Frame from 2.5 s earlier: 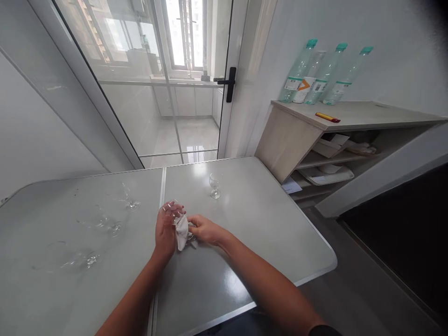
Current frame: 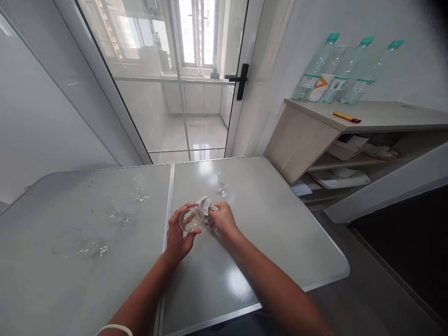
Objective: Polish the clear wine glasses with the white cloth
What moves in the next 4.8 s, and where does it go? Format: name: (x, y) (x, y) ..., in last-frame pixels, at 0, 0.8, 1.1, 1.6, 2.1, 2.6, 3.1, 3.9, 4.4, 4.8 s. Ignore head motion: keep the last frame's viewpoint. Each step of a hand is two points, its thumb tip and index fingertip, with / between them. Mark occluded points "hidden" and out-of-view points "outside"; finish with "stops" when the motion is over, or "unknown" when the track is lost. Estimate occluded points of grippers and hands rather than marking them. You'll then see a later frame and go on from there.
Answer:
white cloth: hidden (199, 239) (233, 230) (228, 216) (232, 202) (235, 198) (203, 213) (193, 226) (214, 239) (212, 208)
clear wine glass: (192, 220) (189, 212) (201, 211) (243, 195) (241, 184) (240, 185) (232, 186) stops
clear wine glass: (93, 249) (93, 249) (93, 249) (93, 249) (93, 249) (93, 249) (93, 249) (80, 251) (183, 210) (181, 217)
left hand: (200, 230)/(186, 210) (196, 213)/(183, 200) (202, 216)/(186, 198) (196, 213)/(186, 204) (191, 211)/(189, 207) (190, 211)/(191, 211) (104, 251)/(86, 256) (97, 246)/(79, 246) (185, 216)/(178, 200) (184, 224)/(179, 205)

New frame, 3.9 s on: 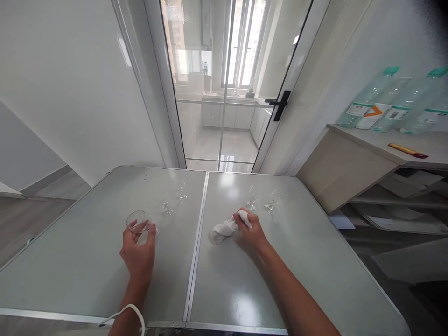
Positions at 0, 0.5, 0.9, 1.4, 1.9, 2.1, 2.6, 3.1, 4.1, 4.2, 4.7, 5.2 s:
white cloth: (227, 228) (244, 245) (245, 216) (231, 216) (231, 223) (230, 226) (234, 227) (231, 233) (232, 229) (232, 227) (237, 230) (239, 248)
clear wine glass: (139, 226) (216, 213) (213, 219) (220, 225) (222, 225) (223, 231) (225, 232) (221, 240) (223, 236) (222, 237) (232, 234) (228, 246)
left hand: (155, 224)/(143, 221) (219, 217)/(215, 202) (217, 225)/(215, 207) (222, 231)/(222, 213) (221, 233)/(222, 214) (225, 239)/(227, 220) (228, 237)/(231, 233) (221, 238)/(221, 248) (222, 228)/(220, 238) (221, 230)/(219, 241) (231, 244)/(235, 227) (232, 265)/(237, 244)
right hand: (234, 215)/(240, 226) (235, 215)/(233, 219) (262, 202)/(253, 202) (235, 221)/(229, 223) (229, 232)/(226, 221) (231, 229)/(225, 218) (237, 231)/(228, 224) (232, 240)/(221, 235) (229, 230)/(221, 228) (229, 239)/(219, 234) (241, 216)/(233, 220) (235, 264)/(226, 253)

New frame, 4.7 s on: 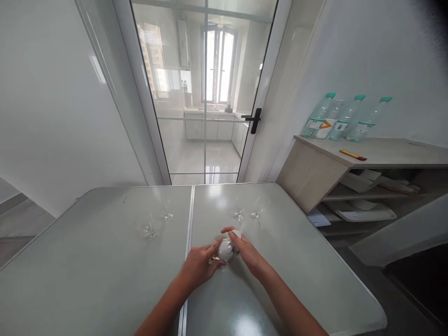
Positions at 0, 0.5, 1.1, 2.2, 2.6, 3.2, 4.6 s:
white cloth: (227, 246) (229, 265) (236, 289) (264, 252) (238, 251) (230, 271) (234, 256)
clear wine glass: (222, 250) (219, 268) (227, 285) (229, 264) (231, 264) (226, 267) (223, 250)
left hand: (222, 262)/(224, 243) (224, 286)/(227, 261) (227, 303)/(235, 288) (233, 276)/(235, 261) (234, 275)/(231, 272) (224, 266)/(226, 269) (224, 258)/(226, 262)
right hand: (229, 231)/(222, 236) (227, 285)/(217, 274) (234, 306)/(222, 289) (290, 251)/(282, 238) (264, 245)/(249, 247) (226, 270)/(220, 266) (237, 258)/(229, 245)

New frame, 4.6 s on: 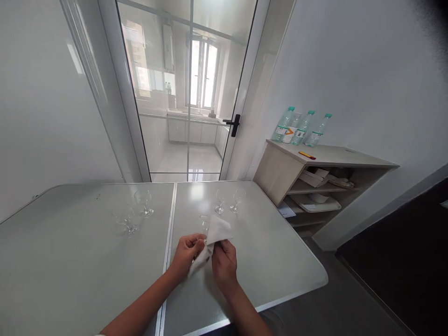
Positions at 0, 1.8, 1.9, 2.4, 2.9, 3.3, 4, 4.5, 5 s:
white cloth: (214, 238) (209, 241) (209, 241) (202, 252) (201, 252) (202, 247) (205, 230) (207, 236) (203, 248)
clear wine glass: (204, 235) (208, 230) (209, 230) (202, 240) (202, 242) (197, 238) (200, 234) (195, 233) (197, 239)
left hand: (205, 241)/(207, 247) (213, 248)/(211, 251) (212, 245)/(209, 245) (197, 235)/(202, 225) (207, 245)/(206, 229) (201, 239)/(199, 225) (205, 243)/(201, 224) (200, 239)/(194, 219) (202, 244)/(198, 223)
right hand: (216, 240)/(209, 230) (204, 240)/(205, 229) (202, 241)/(206, 231) (194, 253)/(197, 248) (196, 254)/(199, 255) (200, 251)/(204, 254) (210, 232)/(201, 227) (206, 245)/(203, 222) (205, 246)/(199, 242)

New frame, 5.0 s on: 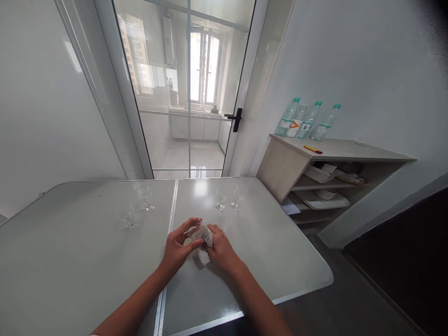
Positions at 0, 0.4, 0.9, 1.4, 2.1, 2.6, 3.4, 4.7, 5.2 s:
white cloth: (203, 245) (222, 226) (216, 234) (211, 238) (206, 251) (236, 262) (239, 251) (253, 262) (239, 277)
clear wine glass: (196, 235) (190, 225) (187, 226) (190, 230) (189, 228) (199, 231) (212, 215) (208, 216) (208, 216)
clear wine glass: (129, 221) (129, 221) (129, 221) (129, 221) (129, 221) (129, 221) (129, 221) (185, 237) (220, 259)
left hand: (201, 241)/(197, 220) (192, 227)/(182, 212) (194, 226)/(187, 211) (195, 236)/(188, 217) (199, 230)/(192, 216) (209, 233)/(201, 214) (150, 229)/(156, 230) (193, 244)/(186, 222) (224, 270)/(219, 243)
right hand: (204, 243)/(198, 239) (224, 237)/(215, 228) (221, 225)/(216, 220) (212, 226)/(208, 226) (211, 257)/(193, 242) (208, 255)/(198, 243) (217, 246)/(208, 224) (276, 240)/(271, 246) (250, 262)/(250, 269)

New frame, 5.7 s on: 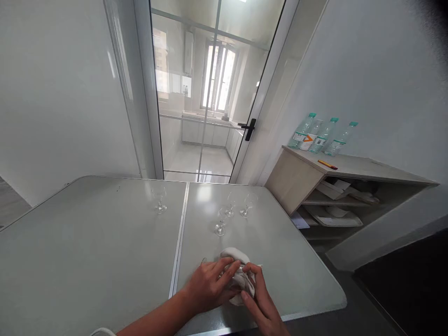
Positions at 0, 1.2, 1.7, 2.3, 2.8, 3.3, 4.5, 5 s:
white cloth: (238, 273) (244, 291) (248, 281) (252, 292) (239, 280) (255, 286) (234, 303) (243, 267)
clear wine glass: (228, 272) (229, 289) (234, 279) (241, 299) (233, 281) (229, 303) (227, 259) (233, 266)
left hand: (236, 294)/(242, 266) (237, 315)/(242, 277) (238, 302)/(240, 271) (249, 320)/(247, 324) (237, 298)/(241, 271) (235, 284)/(233, 315) (218, 265)/(231, 249) (230, 267)/(232, 258)
right hand: (244, 291)/(239, 270) (253, 317)/(235, 302) (242, 299)/(245, 265) outside/(232, 315) (238, 282)/(231, 263) (256, 318)/(249, 298) (235, 271)/(235, 259) (248, 263)/(241, 265)

